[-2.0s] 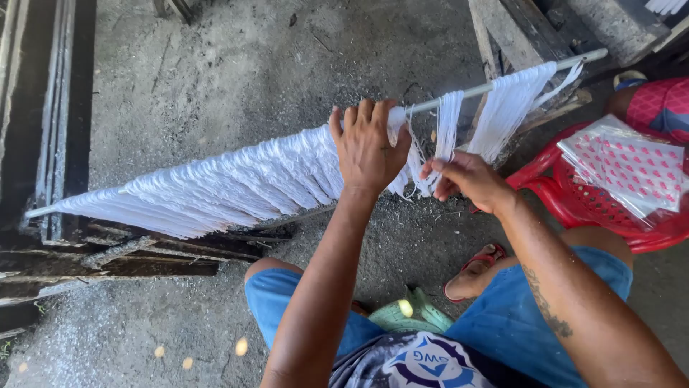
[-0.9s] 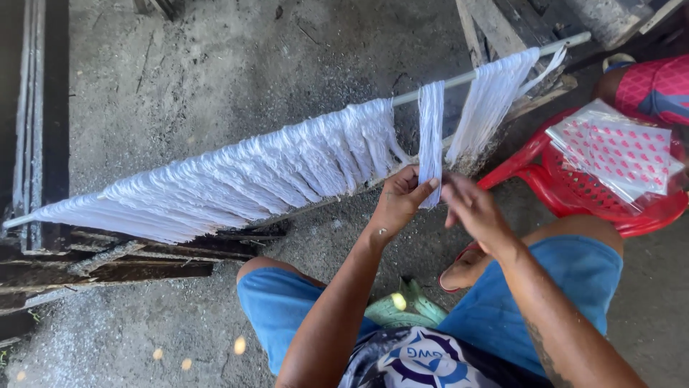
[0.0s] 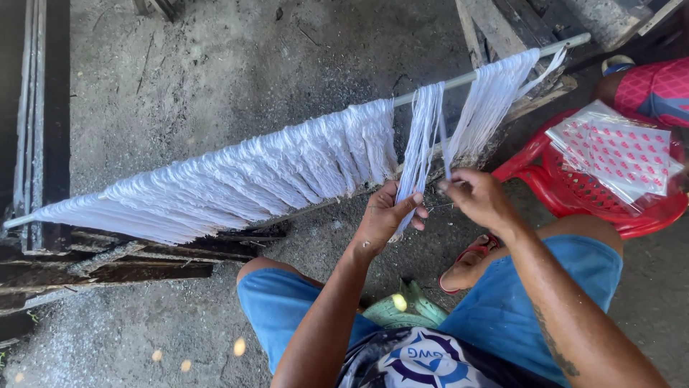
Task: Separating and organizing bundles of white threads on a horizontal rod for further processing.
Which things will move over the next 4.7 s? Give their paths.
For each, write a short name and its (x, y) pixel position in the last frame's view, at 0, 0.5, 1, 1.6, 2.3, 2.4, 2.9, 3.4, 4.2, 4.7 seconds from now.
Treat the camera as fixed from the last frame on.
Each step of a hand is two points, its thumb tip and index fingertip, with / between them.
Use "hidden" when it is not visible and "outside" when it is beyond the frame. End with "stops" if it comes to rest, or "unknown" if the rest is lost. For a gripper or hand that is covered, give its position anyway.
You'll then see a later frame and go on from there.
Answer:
left hand: (421, 195)/(419, 195) (410, 190)/(409, 191) (408, 201)/(409, 203) (406, 194)/(402, 196) (416, 188)/(412, 197) (421, 194)/(415, 200) (392, 193)/(405, 194) (410, 206)/(410, 206) (407, 212)/(410, 207) (388, 208)/(399, 207)
right hand: (443, 184)/(446, 184) (444, 187)/(440, 186) (457, 176)/(461, 179) (428, 188)/(429, 186) (439, 187)/(437, 186) (425, 187)/(425, 188) (452, 172)/(448, 178) (402, 195)/(407, 200) (409, 195)/(411, 194) (438, 191)/(439, 200)

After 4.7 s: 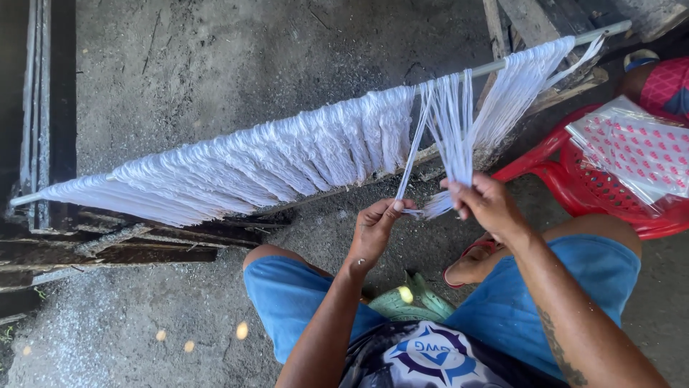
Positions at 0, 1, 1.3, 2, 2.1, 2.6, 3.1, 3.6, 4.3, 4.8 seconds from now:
small bundle of white threads: (449, 142) (555, 100) (516, 118) hidden hidden hidden hidden hidden hidden hidden
small bundle of white threads: hidden hidden hidden (409, 120) (432, 106) (450, 103) (449, 128) (453, 142) (450, 143) (442, 143)
left hand: (403, 200)/(413, 200) (401, 229)/(404, 225) (392, 200)/(398, 196) (389, 100)/(391, 88) (391, 103)/(392, 88) (410, 101)/(391, 94) (403, 111)/(388, 87) (424, 171)/(433, 155) (468, 185)/(461, 185) (457, 187)/(447, 185)
right hand: (455, 185)/(454, 194) (584, 145)/(573, 144) (516, 173)/(516, 177) (426, 103)/(424, 98) (457, 91)/(455, 90) (459, 87)/(458, 85) (439, 161)/(432, 163) (446, 212)/(442, 214) (463, 183)/(460, 175) (468, 186)/(466, 183)

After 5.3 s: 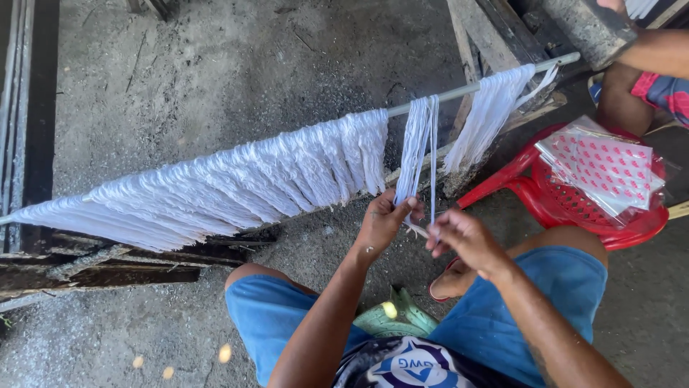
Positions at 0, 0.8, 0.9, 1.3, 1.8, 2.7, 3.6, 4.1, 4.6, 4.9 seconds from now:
small bundle of white threads: (416, 156) (417, 159) (414, 156) (419, 160) (415, 160) (424, 150) (420, 160) (419, 160) (436, 149) (420, 161)
left hand: (418, 198)/(416, 203) (416, 196)/(420, 200) (408, 197)/(415, 200) (416, 212)/(419, 224) (431, 220)/(428, 219) (390, 211)/(396, 216) (379, 205)/(391, 205) (396, 225)/(403, 226) (389, 226)/(402, 231) (414, 248)/(423, 260)
right hand: (433, 229)/(431, 230) (430, 196)/(428, 196) (436, 194)/(429, 195) (447, 186)/(447, 196) (407, 196)/(406, 197) (453, 170)/(455, 189) (430, 201)/(422, 206) (410, 202)/(406, 207) (440, 183)/(442, 196) (408, 216)/(398, 223)

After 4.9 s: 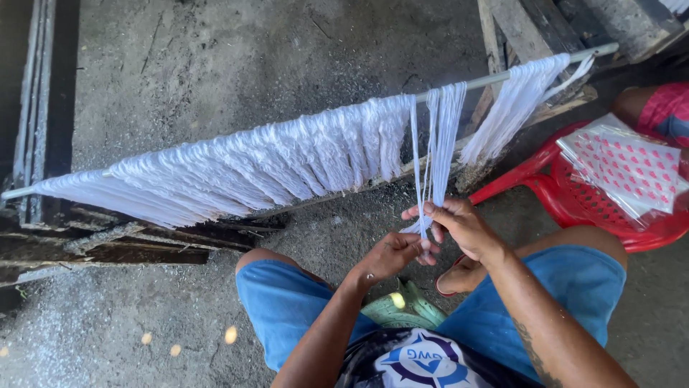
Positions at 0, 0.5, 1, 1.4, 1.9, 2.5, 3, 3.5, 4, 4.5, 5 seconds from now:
small bundle of white threads: (440, 151) (442, 154) (441, 152) (437, 156) (444, 152) (529, 115) hidden hidden hidden hidden hidden
small bundle of white threads: hidden hidden hidden hidden hidden hidden hidden (435, 122) (437, 147) (430, 153) (435, 149)
left hand: (429, 239)/(438, 252) (443, 167)/(451, 164) (437, 183)/(438, 201) (446, 181)/(443, 178) (455, 197)/(470, 206) (409, 211)/(416, 202) (387, 109)/(391, 91) (391, 111)/(393, 97) (431, 153)/(424, 120) (441, 183)/(436, 173) (425, 189)/(427, 190)
right hand: (424, 207)/(413, 214) (426, 234)/(422, 252) (444, 176)/(444, 176) (449, 228)/(446, 238) (459, 175)/(453, 159) (546, 156)/(540, 177) (426, 160)/(423, 153) (442, 102)/(445, 99) (428, 192)/(426, 203) (435, 201)/(424, 199) (460, 184)/(455, 181)

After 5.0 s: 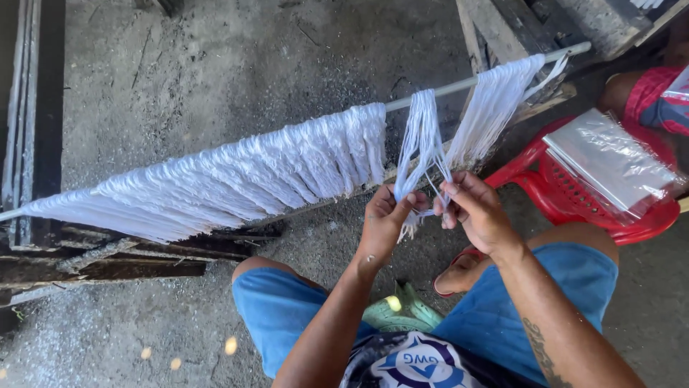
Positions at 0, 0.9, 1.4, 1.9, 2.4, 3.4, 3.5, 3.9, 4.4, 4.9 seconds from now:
small bundle of white threads: (420, 153) (416, 161) (415, 156) (415, 155) (405, 153) (409, 157) (408, 157) (409, 157) (418, 154) (421, 143)
left hand: (412, 194)/(415, 194) (430, 200)/(429, 198) (413, 201)/(412, 202) (404, 200)/(406, 200) (401, 209)/(406, 209) (421, 219)/(420, 224) (423, 221)/(422, 227) (412, 222)/(412, 240) (399, 199)/(400, 201) (386, 206)/(385, 202)
right hand: (447, 187)/(442, 184) (445, 209)/(436, 207) (447, 195)/(443, 197) (454, 195)/(445, 187) (459, 171)/(464, 186) (419, 194)/(422, 195) (413, 193)/(415, 203) (433, 186)/(433, 192) (425, 193)/(425, 192) (449, 165)/(453, 187)

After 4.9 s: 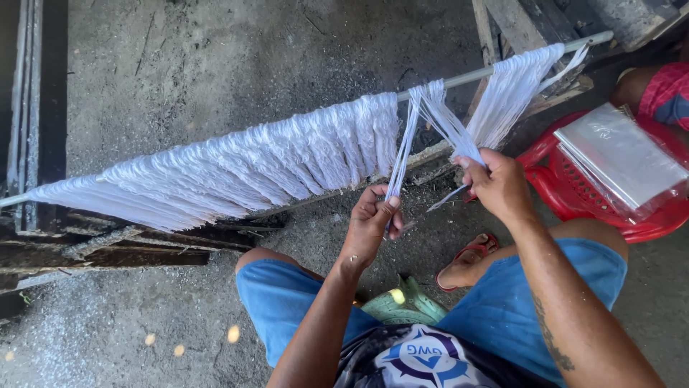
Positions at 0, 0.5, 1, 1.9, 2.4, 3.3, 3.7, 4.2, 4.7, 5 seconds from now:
small bundle of white threads: (433, 135) (426, 150) (425, 146) (424, 160) (423, 148) (425, 153) (429, 161) (470, 128) (511, 125) hidden
left hand: (395, 198)/(394, 194) (403, 200)/(400, 201) (398, 206)/(406, 206) (399, 176)/(411, 180) (428, 175)/(439, 176) (433, 173)/(439, 164) (440, 211)/(452, 211) (411, 260)/(424, 251) (398, 199)/(410, 189) (367, 106)/(372, 94)
right hand: (461, 158)/(464, 180) (424, 192)/(424, 193) (440, 184)/(433, 192) (421, 216)/(414, 228) (455, 184)/(449, 178) (433, 252)/(431, 255) (447, 157)/(427, 153) (483, 156)/(472, 158) (516, 163)/(512, 179) (458, 201)/(456, 196)

